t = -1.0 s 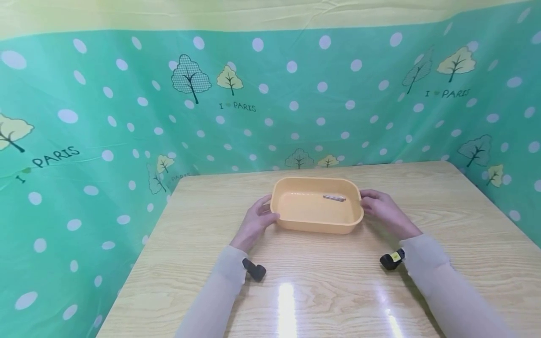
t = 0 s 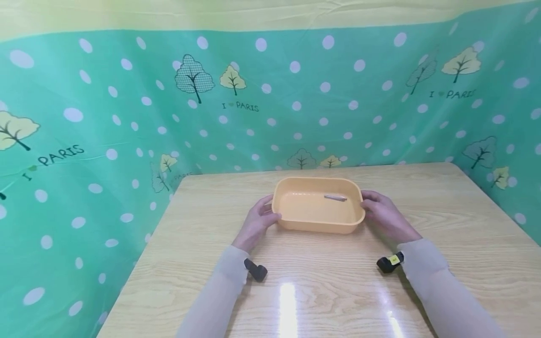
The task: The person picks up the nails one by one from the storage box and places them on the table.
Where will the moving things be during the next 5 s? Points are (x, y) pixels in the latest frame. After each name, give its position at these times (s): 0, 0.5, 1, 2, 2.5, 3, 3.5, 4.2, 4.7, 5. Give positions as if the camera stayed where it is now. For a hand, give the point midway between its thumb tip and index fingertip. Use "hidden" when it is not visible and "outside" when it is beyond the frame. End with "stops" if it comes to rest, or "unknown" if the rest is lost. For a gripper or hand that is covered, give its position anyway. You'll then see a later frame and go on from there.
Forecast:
left hand: (275, 206) (271, 200) (278, 179) (314, 178) (325, 195) (333, 200) (333, 207) (333, 206) (332, 205) (327, 200)

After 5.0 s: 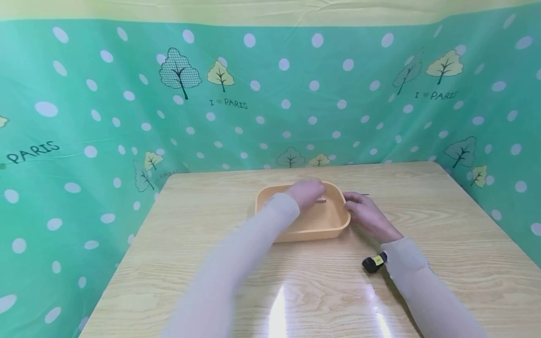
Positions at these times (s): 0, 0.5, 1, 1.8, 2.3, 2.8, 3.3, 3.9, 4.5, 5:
thin dark metal nail: hidden hidden (296, 191) (269, 197) (251, 201) (242, 209) (240, 214) (238, 216) (239, 215) (234, 217)
left hand: (316, 199) (303, 194) (289, 192) (262, 199) (244, 203) (236, 211) (236, 218) (235, 219) (236, 217) (239, 202)

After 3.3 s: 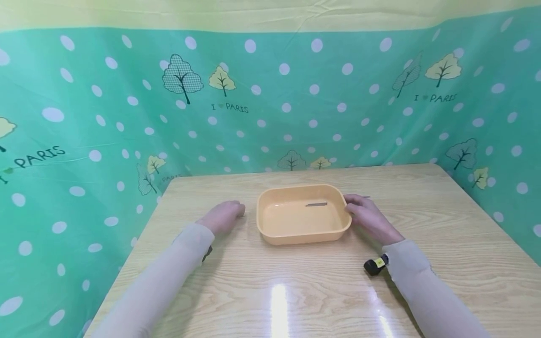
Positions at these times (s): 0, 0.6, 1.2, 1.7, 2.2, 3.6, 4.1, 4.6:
left hand: (237, 220) (236, 221) (237, 220) (240, 205) (261, 196) (305, 202) (317, 206) (321, 209)

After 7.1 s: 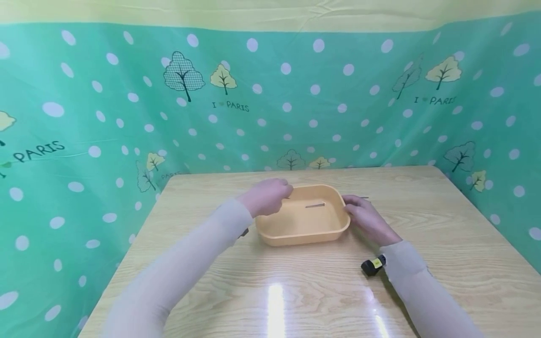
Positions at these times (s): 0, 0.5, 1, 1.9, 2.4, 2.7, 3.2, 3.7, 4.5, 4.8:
thin dark metal nail: (289, 199) (271, 205) (254, 210) (237, 220) (237, 222) stops
left hand: (280, 200) (262, 206) (248, 213) (231, 222) (234, 223) (235, 223) (234, 224) (234, 220) (254, 202) (264, 200)

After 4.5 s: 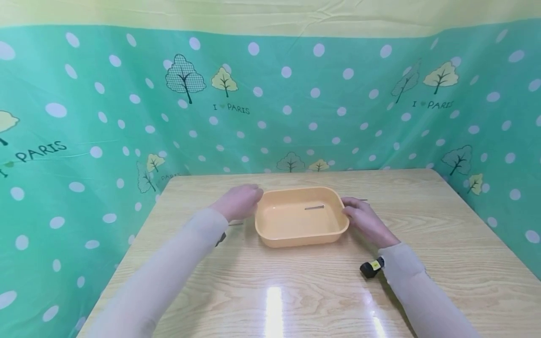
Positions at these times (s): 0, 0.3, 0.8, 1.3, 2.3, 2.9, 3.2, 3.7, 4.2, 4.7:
left hand: (254, 203) (264, 201) (280, 199) (294, 200) (315, 207) (323, 210) (322, 211) (322, 210) (321, 210) (317, 208)

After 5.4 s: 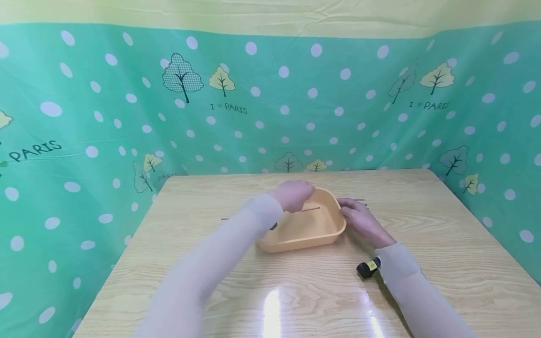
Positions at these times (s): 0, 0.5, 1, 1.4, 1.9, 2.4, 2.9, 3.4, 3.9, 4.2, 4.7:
thin dark metal nail: hidden hidden (282, 201) (267, 203) (251, 208) (239, 221) (236, 226) stops
left hand: (301, 205) (288, 203) (274, 203) (260, 205) (247, 209) (235, 220) (233, 228) (233, 230) (232, 230) (232, 230) (234, 219)

